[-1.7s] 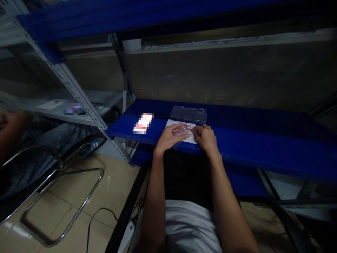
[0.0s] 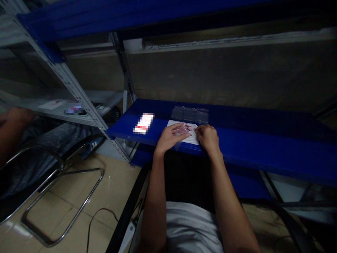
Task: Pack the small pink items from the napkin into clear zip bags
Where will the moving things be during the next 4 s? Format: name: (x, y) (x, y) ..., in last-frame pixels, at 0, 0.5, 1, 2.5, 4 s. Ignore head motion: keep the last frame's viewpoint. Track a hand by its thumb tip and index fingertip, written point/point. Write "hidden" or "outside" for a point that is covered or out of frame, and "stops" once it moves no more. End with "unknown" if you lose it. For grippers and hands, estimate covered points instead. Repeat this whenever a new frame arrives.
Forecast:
clear zip bag with pink items: (180, 135) (181, 135) (181, 135) (188, 134) (193, 136)
left hand: (191, 135)/(186, 125) (192, 138)/(190, 126) (191, 136)/(187, 125) (185, 125)/(183, 122) (194, 128)/(192, 129)
right hand: (199, 131)/(196, 131) (189, 128)/(188, 130) (192, 134)/(190, 134) (192, 127)/(194, 126) (194, 127)/(197, 132)

